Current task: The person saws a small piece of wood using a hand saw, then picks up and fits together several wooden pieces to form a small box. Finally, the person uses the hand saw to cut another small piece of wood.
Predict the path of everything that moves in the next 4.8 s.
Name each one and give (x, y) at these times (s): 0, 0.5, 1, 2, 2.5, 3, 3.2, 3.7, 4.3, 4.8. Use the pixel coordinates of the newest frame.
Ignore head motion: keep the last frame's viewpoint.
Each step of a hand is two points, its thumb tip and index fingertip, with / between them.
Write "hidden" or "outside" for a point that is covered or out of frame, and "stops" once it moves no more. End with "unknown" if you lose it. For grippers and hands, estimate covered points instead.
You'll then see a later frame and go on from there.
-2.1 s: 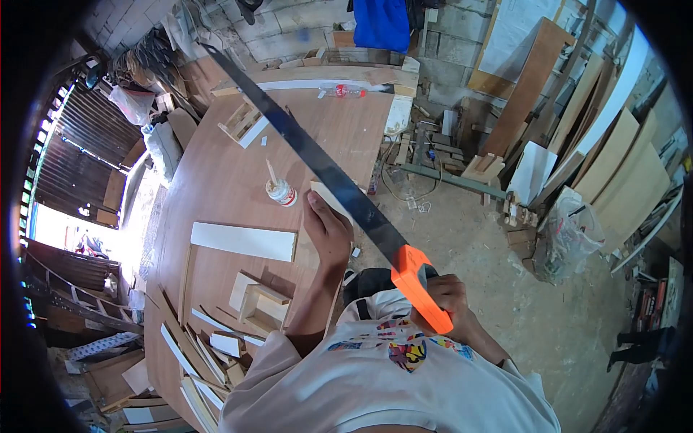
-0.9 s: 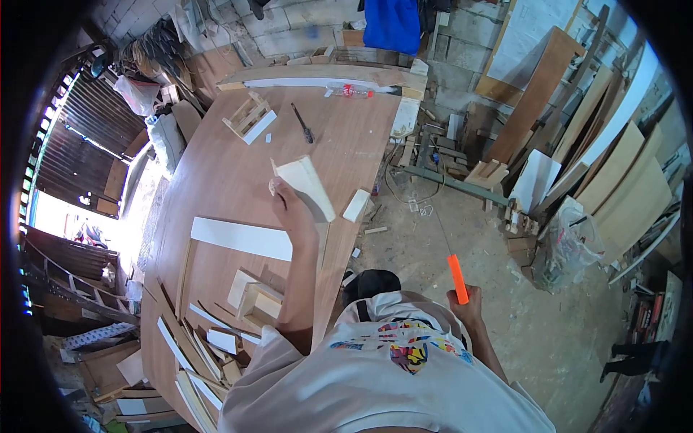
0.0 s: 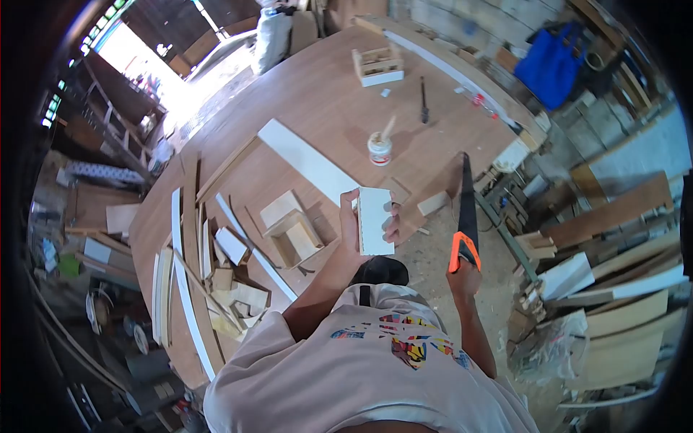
hand saw with orange handle: (467, 216) (441, 181) (431, 172) stops
small pale rectangular wood piece: (375, 221) (308, 238) (281, 253) (275, 258) (264, 270) (249, 278) (253, 269) (255, 222) (280, 197) (295, 201)
long wooden sanding block: (398, 195) (398, 195) (398, 195) (398, 195) (389, 207) (361, 217) (333, 206) (306, 217) (323, 194) (326, 173)
left hand: (354, 191)/(394, 196) (282, 218)/(322, 207) (246, 246)/(279, 225) (263, 262)/(272, 237) (253, 264)/(261, 254) (242, 267)/(251, 262) (240, 256)/(252, 253) (233, 214)/(251, 219) (254, 184)/(272, 191) (269, 184)/(284, 194)
right hand: (453, 264)/(457, 262) (421, 221)/(425, 205) (403, 206)/(409, 193) (298, 260)/(300, 276) (388, 223)/(371, 202) (368, 229)/(344, 202) (313, 234)/(308, 193) (275, 208)/(267, 201) (296, 181)/(289, 176) (292, 167)/(291, 163)

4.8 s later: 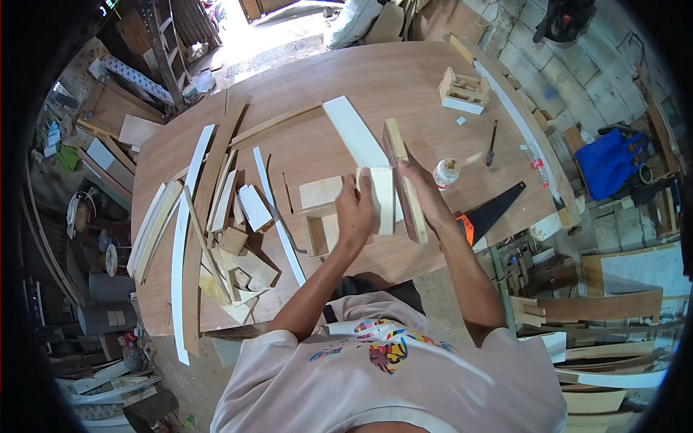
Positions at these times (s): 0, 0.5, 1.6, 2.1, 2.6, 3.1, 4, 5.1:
small pale rectangular wood piece: (379, 200) (374, 200) (365, 192) (354, 183) (333, 172) (321, 185) (327, 218) (332, 234)
long wooden sanding block: (405, 181) (406, 176) (388, 179) (383, 196) (367, 202) (394, 192) (424, 239) (419, 239)
left hand: (361, 171)/(366, 187) (355, 168)/(358, 185) (338, 166)/(361, 172) (336, 157)/(362, 166) (312, 152)/(336, 155) (317, 165)/(333, 173) (319, 223)/(321, 222) (285, 266)/(286, 259)
right hand: (402, 166)/(390, 158) (402, 154)/(387, 161) (388, 163)/(374, 145) (379, 168)/(383, 137) (356, 201)/(367, 157) (392, 206)/(411, 158) (411, 240)/(434, 220) (339, 238)/(338, 225)

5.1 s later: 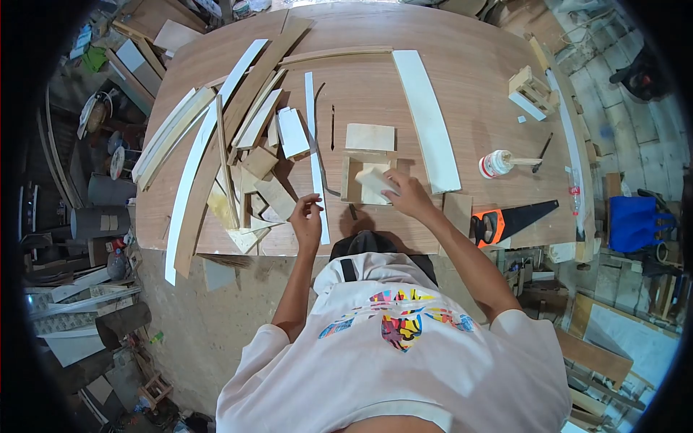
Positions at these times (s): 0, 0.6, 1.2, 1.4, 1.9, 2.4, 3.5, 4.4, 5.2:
small pale rectangular wood piece: (377, 184) (356, 195) (374, 191) (376, 192) stops
left hand: (314, 204)/(318, 197) (339, 202)/(341, 189) (365, 198)/(365, 190) (366, 197)/(368, 192) (363, 199)/(367, 195) (363, 200)/(369, 194) (364, 201)/(370, 193) (382, 202)/(386, 196) (382, 204)/(383, 197)
right hand: (384, 191)/(387, 177) (374, 198)/(369, 192) (408, 194)/(401, 181) (416, 198)/(409, 192) (408, 195)/(401, 192) (394, 204)/(390, 192) (390, 203)/(390, 197) (400, 205)/(393, 192) (394, 205)/(394, 202)

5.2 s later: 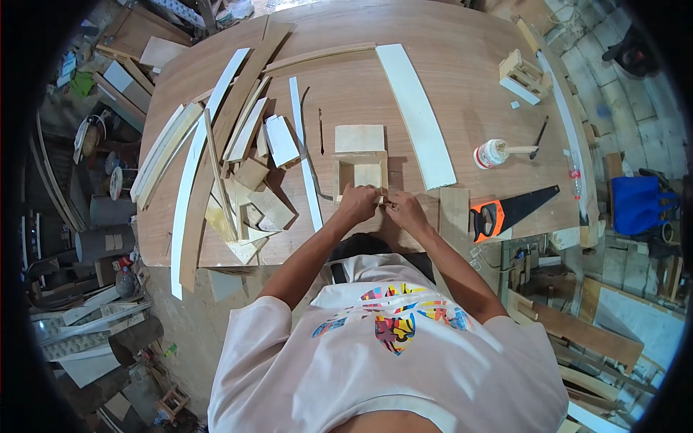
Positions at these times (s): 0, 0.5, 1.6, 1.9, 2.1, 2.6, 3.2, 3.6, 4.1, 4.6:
right hand: (387, 206)/(387, 203) (386, 204)/(388, 205) (389, 202)/(388, 198) (390, 203)/(388, 198) (390, 202)/(388, 199) (388, 200)/(388, 199) (389, 202)/(387, 198) (388, 202)/(386, 197) (386, 201)/(387, 197) (382, 202)/(385, 188)

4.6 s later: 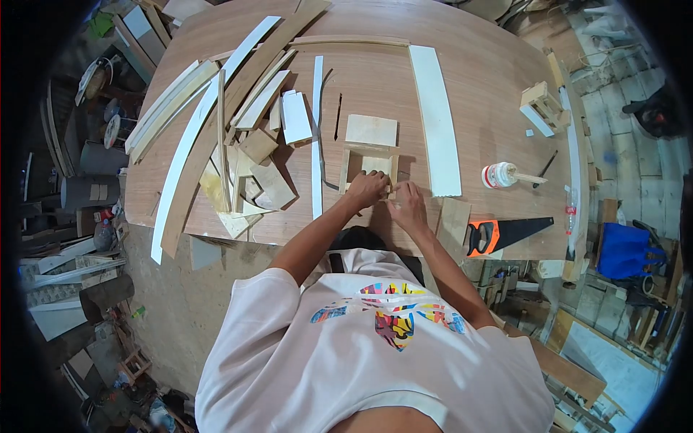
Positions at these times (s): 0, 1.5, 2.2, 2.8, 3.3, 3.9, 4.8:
small pale rectangular wood piece: (383, 193) (367, 189) (367, 190) (368, 190) (363, 190) (355, 188) (355, 193)
left hand: (381, 199)/(384, 183) (344, 191)/(347, 186) (344, 192)/(346, 186) (345, 193)/(346, 186) (345, 191)/(348, 173) (347, 195)/(346, 179) (348, 195)/(347, 181)
right hand: (389, 200)/(395, 187) (382, 200)/(385, 187) (382, 201)/(385, 189) (381, 201)/(384, 191) (372, 200)/(372, 182) (354, 194)/(352, 185) (360, 199)/(356, 190)

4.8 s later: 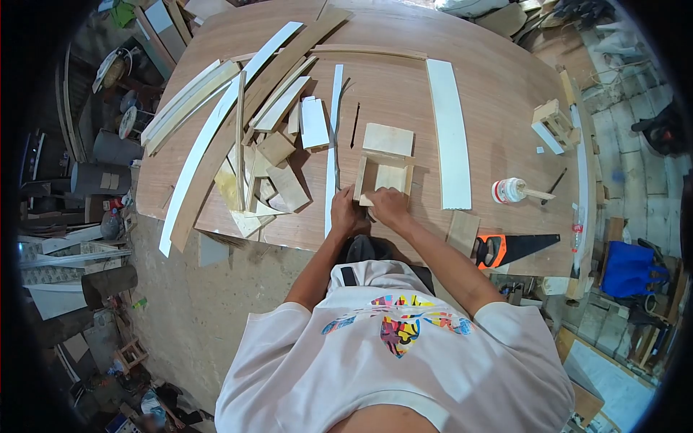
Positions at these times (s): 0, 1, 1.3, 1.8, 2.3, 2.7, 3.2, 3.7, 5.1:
hand saw with orange handle: (516, 247) (516, 247) (516, 247) (516, 247) (516, 247) (516, 247) (516, 247) (516, 247) (533, 251)
small pale rectangular wood piece: (368, 200) (406, 218) (420, 230) (442, 227) (441, 222) (430, 213) (430, 213) (437, 217) (477, 233)
left hand: (361, 202)/(361, 188) (384, 203)/(388, 193) (399, 201)/(432, 224) (425, 240)/(435, 218) (425, 246)/(429, 196) (414, 241)/(418, 188) (414, 237)/(422, 198) (417, 230)/(428, 211) (467, 245)/(482, 219)
right hand: (373, 207)/(370, 197) (425, 207)/(422, 201) (440, 222)/(437, 207) (462, 241)/(471, 206) (468, 251)/(483, 203) (455, 242)/(467, 201) (456, 234)/(466, 203) (456, 232)/(461, 210) (504, 257)/(508, 258)

